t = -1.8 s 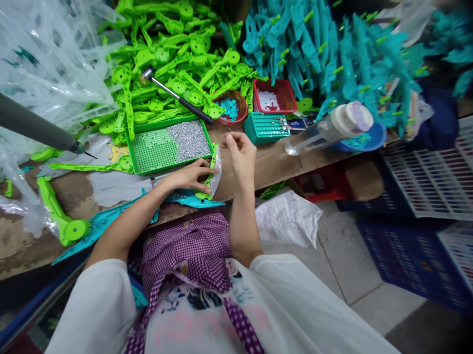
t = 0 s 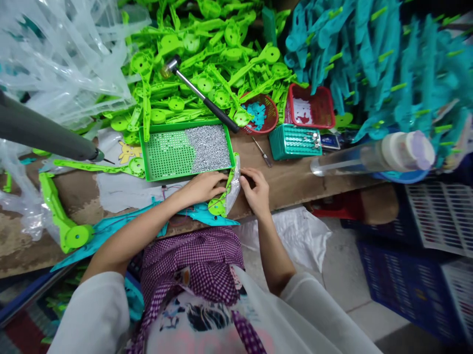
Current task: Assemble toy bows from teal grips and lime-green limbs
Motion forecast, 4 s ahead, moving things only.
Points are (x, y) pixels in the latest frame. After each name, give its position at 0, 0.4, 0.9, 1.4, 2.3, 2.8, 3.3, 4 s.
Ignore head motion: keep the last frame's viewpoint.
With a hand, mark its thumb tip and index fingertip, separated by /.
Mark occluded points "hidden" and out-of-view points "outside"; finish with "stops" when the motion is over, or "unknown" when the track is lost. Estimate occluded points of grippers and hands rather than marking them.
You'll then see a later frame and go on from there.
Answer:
lime-green limb cover: hidden hidden hidden hidden hidden hidden (203, 8) (226, 184)
left hand: (227, 189)/(231, 180) (222, 188)/(230, 184) (154, 227)/(157, 217) (155, 242)/(156, 238) (155, 232)/(151, 236) (150, 236)/(146, 242) (149, 258)/(145, 268) (215, 211)/(220, 194)
right hand: (241, 177)/(239, 171) (242, 177)/(240, 170) (240, 187)/(236, 182) (235, 192)/(232, 187) (166, 143)/(158, 141) (163, 106)/(152, 101) (188, 57)/(171, 19) (271, 148)/(260, 143)

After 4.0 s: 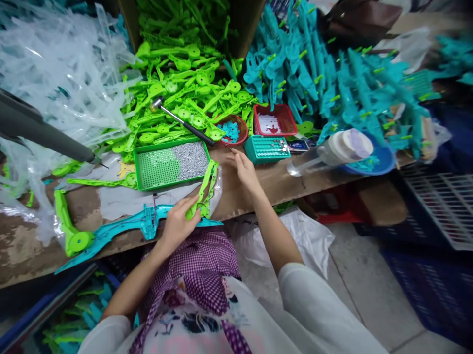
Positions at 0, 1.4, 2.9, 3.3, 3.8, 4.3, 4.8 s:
lime-green limb cover: (205, 189) (209, 191) (217, 185) (217, 185) (216, 184) (216, 185) (213, 200)
left hand: (198, 212)/(201, 198) (207, 222)/(207, 206) (214, 208)/(216, 193) (215, 208)/(217, 193) (214, 206)/(217, 191) (214, 207)/(218, 192) (209, 213)/(210, 198)
right hand: (238, 156)/(233, 154) (222, 171)/(219, 168) (222, 172)/(222, 173) (222, 172)/(220, 171) (223, 172)/(219, 166) (223, 174)/(217, 167) (215, 176)/(218, 165)

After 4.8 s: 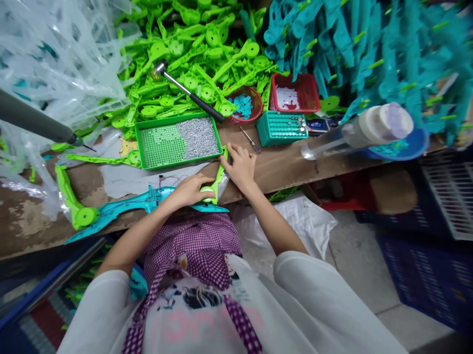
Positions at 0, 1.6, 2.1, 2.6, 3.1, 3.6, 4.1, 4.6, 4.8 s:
lime-green limb cover: (218, 180) hidden (220, 164) (219, 167) (218, 172) stops
grey electric screwdriver: (26, 116) (26, 116) (179, 104) (175, 119) (280, 91) (274, 99) (264, 97) (255, 89) (293, 68)
right hand: (221, 155)/(224, 144) outside (144, 119)/(149, 122) (146, 136)/(151, 140) (233, 100)/(216, 98) (250, 97)/(237, 101) (240, 100)/(231, 106) (241, 94)/(231, 104) (243, 83)/(223, 88)

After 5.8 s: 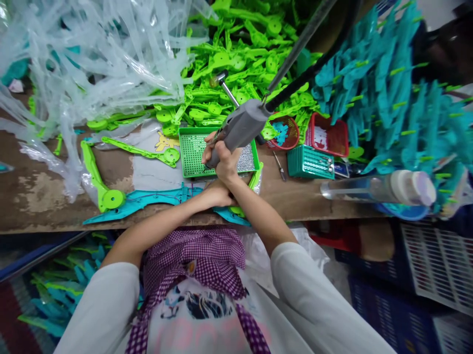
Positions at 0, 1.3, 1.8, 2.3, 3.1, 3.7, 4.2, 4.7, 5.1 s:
lime-green limb cover: (251, 185) (256, 192) (256, 191) (254, 189) (256, 185) (251, 190) (248, 195) (255, 193) (255, 193)
grey electric screwdriver: (240, 128) (364, 174) (343, 173) (339, 169) (269, 116) (233, 127) (334, 107) (335, 212) (327, 220)
right hand: (217, 140)/(208, 140) (339, 177)/(303, 166) (311, 177)/(284, 167) (315, 176)/(292, 173) (246, 137)/(224, 134) (206, 144)/(197, 144) (289, 147)/(250, 129) (299, 221)/(267, 195) (287, 221)/(269, 206)

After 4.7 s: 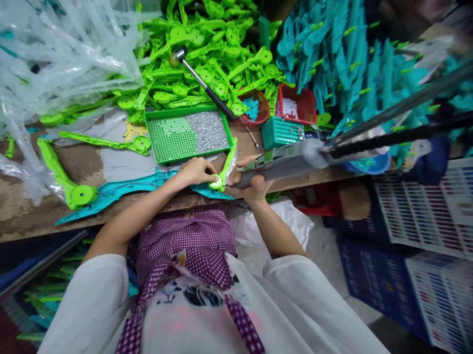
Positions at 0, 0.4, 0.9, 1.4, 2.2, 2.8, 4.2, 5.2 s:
teal toy bow with lime-green limbs: (160, 180) (161, 180) (159, 182) (156, 186) (161, 184) (158, 187) (156, 187) (160, 194)
grey electric screwdriver: (285, 163) (279, 172) (254, 126) (206, 88) (187, 77) outside stops
left hand: (218, 178)/(217, 175) (219, 179)/(217, 176) (210, 191)/(214, 186) (144, 174)/(145, 183) (160, 174)/(159, 169) (151, 209)/(154, 203) (182, 172)/(186, 175) (160, 189)/(162, 189)
right hand: (257, 179)/(233, 164) (250, 183)/(238, 175) (229, 155)/(223, 149) (184, 140)/(189, 115) (173, 141)/(174, 112) (154, 207)/(149, 202) (153, 193)/(150, 178) (179, 191)/(176, 187)

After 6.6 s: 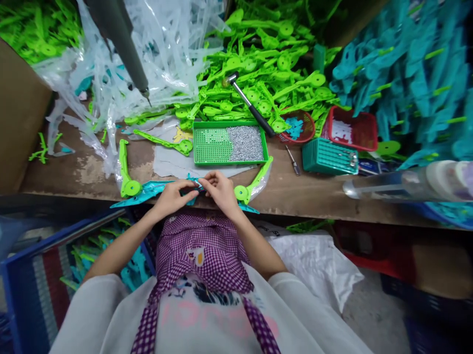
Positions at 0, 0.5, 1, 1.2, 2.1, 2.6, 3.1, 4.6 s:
teal toy bow with lime-green limbs: (192, 188) (192, 188) (191, 185) (192, 185) (192, 187) (194, 188) (195, 190) (203, 186)
left hand: (199, 191)/(199, 189) (198, 185)/(197, 190) (197, 189)/(197, 189) (196, 195)/(198, 190) (197, 198)/(199, 190) (201, 201)/(204, 196) (199, 191)/(199, 194) (203, 190)/(209, 184)
right hand: (198, 179)/(202, 181) (203, 188)/(196, 184) (201, 180)/(198, 181) (199, 181)/(198, 183) (203, 182)/(198, 183) (199, 182)/(201, 185) (200, 185)/(202, 186) (209, 181)/(209, 180)

